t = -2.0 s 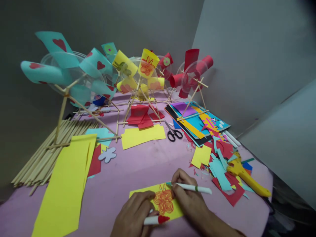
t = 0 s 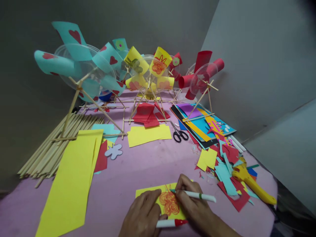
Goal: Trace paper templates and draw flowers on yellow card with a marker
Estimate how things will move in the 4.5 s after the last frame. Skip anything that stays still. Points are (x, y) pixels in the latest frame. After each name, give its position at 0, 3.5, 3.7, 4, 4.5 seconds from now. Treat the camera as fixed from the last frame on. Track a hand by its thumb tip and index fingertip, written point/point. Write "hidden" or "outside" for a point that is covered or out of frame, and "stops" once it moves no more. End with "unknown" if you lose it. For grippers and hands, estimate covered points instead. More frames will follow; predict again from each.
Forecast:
yellow card with red butterfly drawing: (164, 202) hidden (168, 188) (166, 163) (162, 167)
white marker with green tip: (195, 195) (244, 151) stops
white marker with red tip: (169, 224) hidden (129, 173) (130, 144) (129, 154)
right hand: (180, 191)/(179, 199) (214, 151)/(212, 147) (187, 174)/(180, 162) (184, 154)/(177, 161) (179, 158)/(181, 167)

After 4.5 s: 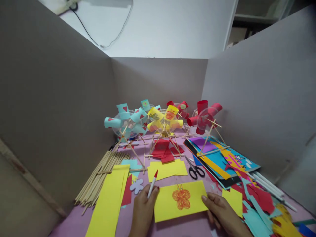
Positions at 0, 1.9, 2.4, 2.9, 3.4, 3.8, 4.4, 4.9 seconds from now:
yellow card with red butterfly drawing: (181, 201) hidden (220, 157) stops
white marker with red tip: (152, 186) hidden hidden (177, 206) (183, 212) (204, 224) (212, 224) (233, 197)
blank yellow card: (167, 170) (167, 170) (167, 170) (167, 170) (167, 170) (167, 170) (172, 166) (190, 202)

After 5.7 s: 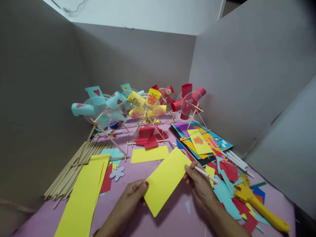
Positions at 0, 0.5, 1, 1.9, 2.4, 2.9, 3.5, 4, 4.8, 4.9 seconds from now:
white marker with red tip: (205, 174) (205, 178) (202, 190) (196, 201) (205, 184) (207, 177) (199, 202) (185, 220) outside outside
blank yellow card: (165, 180) (164, 180) (158, 178) (164, 189) (163, 193) (161, 198) (157, 216) (159, 225) stops
left hand: (152, 182)/(150, 199) (148, 180)/(151, 191) (142, 176)/(143, 184) (154, 188)/(159, 190) (156, 192)/(156, 202) (154, 194)/(149, 206) (147, 202)/(140, 210) (143, 212)/(143, 212) outside/(164, 225) outside/(161, 223)
right hand: (184, 166)/(191, 169) (183, 166)/(191, 168) (187, 171)/(197, 176) (177, 176)/(186, 184) (184, 168)/(192, 172) (191, 163)/(195, 169) (182, 189)/(186, 189) (186, 207)/(182, 208) outside/(157, 216) outside/(153, 221)

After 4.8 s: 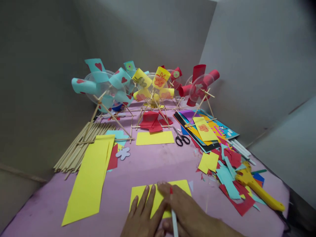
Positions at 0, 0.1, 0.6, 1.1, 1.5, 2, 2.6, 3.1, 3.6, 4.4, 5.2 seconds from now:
white marker with red tip: (174, 216) (173, 216) (187, 211) (187, 210) (189, 215) (184, 226) (178, 218) (188, 223) (189, 227) (188, 223) (191, 227)
pale lavender butterfly template: (123, 153) (123, 153) (123, 153) (123, 153) (164, 201) (160, 201) (162, 203) (162, 202) (161, 201) (162, 200) (162, 198)
left hand: (160, 221)/(167, 199) (161, 223)/(164, 197) (120, 179)/(121, 170) (121, 155)/(119, 157) (160, 194)/(160, 205) (154, 201)/(158, 194) (158, 222)/(164, 207) (159, 220)/(164, 205) (150, 221)/(159, 208) (156, 219)/(164, 208) (140, 213)/(147, 199)
right hand: (168, 216)/(161, 191) (165, 226)/(157, 195) (177, 213)/(171, 188) (178, 213)/(178, 205) (182, 211)/(176, 203) (175, 235)/(172, 217) (170, 216)/(159, 205) (174, 215)/(170, 216) (180, 219)/(166, 210) (176, 214)/(168, 211) (178, 217)/(177, 221)

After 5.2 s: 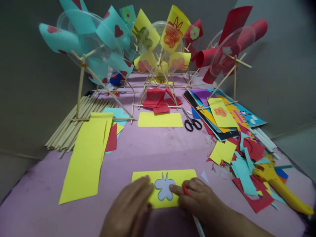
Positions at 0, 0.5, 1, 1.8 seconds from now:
white marker with red tip: (195, 217) (194, 219) (214, 210) (195, 212)
left hand: (139, 202)/(147, 187) (158, 214)/(167, 201) (163, 208)/(169, 196) (159, 201)/(169, 195)
right hand: (181, 205)/(180, 209) (176, 204)/(176, 207) (196, 195)/(190, 193) (174, 204)/(175, 199)

